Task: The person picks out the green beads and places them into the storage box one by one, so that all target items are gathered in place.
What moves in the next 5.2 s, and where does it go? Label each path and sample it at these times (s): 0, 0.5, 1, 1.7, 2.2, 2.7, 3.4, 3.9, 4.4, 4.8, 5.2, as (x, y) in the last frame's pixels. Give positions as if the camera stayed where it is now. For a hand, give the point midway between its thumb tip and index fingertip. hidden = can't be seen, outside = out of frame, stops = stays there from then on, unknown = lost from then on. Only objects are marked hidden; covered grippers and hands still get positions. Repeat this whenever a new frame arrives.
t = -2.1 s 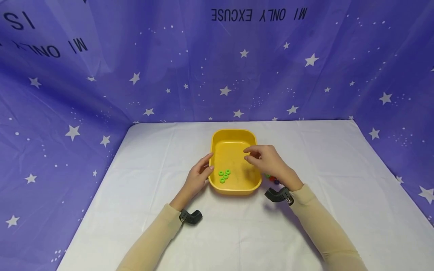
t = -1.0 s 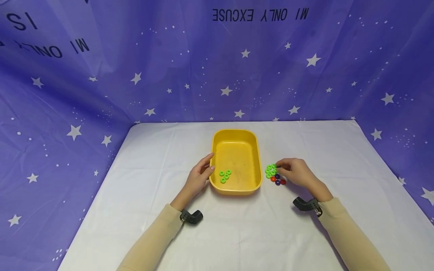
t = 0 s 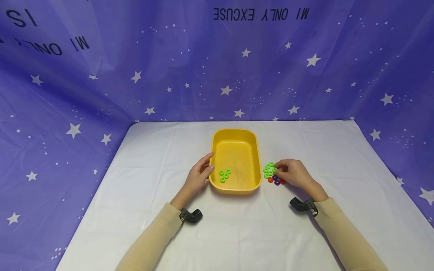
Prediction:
green ring bead: (275, 169) (275, 169) (276, 169) (274, 165) (260, 156) (242, 158) (231, 163) (231, 167) (231, 170) stops
right hand: (275, 171) (275, 171) (276, 170) (274, 166) (259, 157) (241, 159) (229, 165) (230, 167) (230, 172) stops

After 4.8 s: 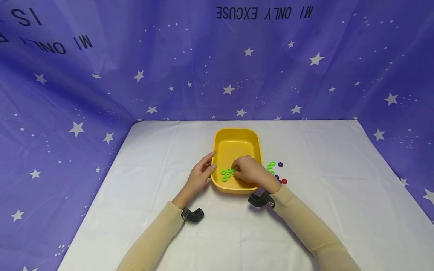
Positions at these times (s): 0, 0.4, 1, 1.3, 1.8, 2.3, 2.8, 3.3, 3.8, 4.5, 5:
green ring bead: (273, 163) (273, 163) (273, 163) (273, 163) (273, 163) (273, 163) (272, 163) (273, 163) (273, 163) (274, 157) (261, 151)
right hand: (232, 172) (231, 172) (230, 165) (242, 157) (268, 153) (273, 160) (272, 164) (273, 164) (272, 163) (273, 158) (259, 152)

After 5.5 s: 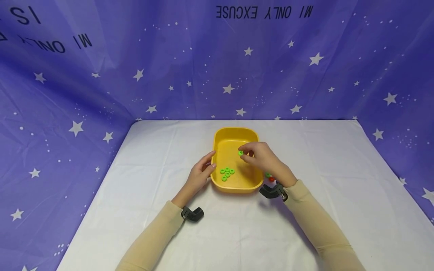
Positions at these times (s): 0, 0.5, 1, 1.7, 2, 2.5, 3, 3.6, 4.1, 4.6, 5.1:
green ring bead: (241, 153) (230, 161) (231, 164) (231, 168) stops
right hand: (239, 155) (229, 163) (229, 166) (230, 168) (230, 168) (231, 167) (231, 167) (234, 159) (262, 153) (269, 162) (269, 165)

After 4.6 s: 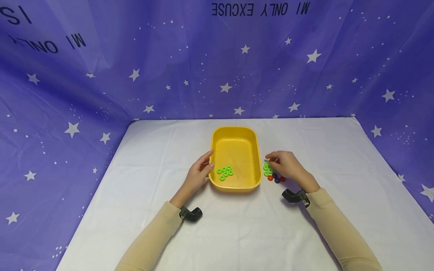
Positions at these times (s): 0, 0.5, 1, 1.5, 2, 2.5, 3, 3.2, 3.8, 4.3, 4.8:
green ring bead: (267, 165) (266, 164) (267, 164) (267, 163) (267, 160) (266, 156) (250, 150) (242, 152) (230, 158) (230, 163) (232, 166)
right hand: (268, 161) (267, 164) (267, 164) (267, 164) (266, 162) (265, 156) (249, 151) (241, 153) (228, 160) (229, 164) (231, 167)

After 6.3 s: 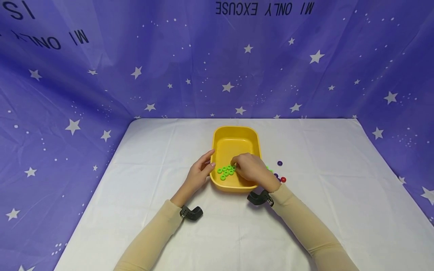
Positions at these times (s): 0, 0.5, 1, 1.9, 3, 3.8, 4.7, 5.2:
green ring bead: (266, 169) (266, 169) (266, 169) (266, 169) (266, 167) (266, 165) (259, 151) (241, 152)
right hand: (233, 167) (233, 166) (231, 162) (268, 158) (265, 169) (266, 166) (257, 152) (240, 153)

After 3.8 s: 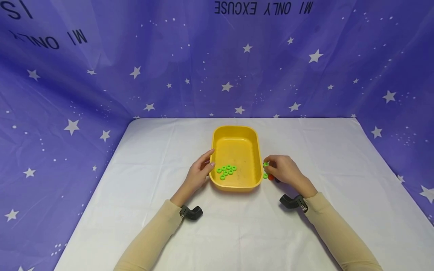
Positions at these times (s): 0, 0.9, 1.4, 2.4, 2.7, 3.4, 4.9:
green ring bead: (266, 164) (258, 150) (241, 151) (234, 163) stops
right hand: (265, 166) (256, 151) (239, 153) (234, 162) (236, 163) (237, 164) (249, 153)

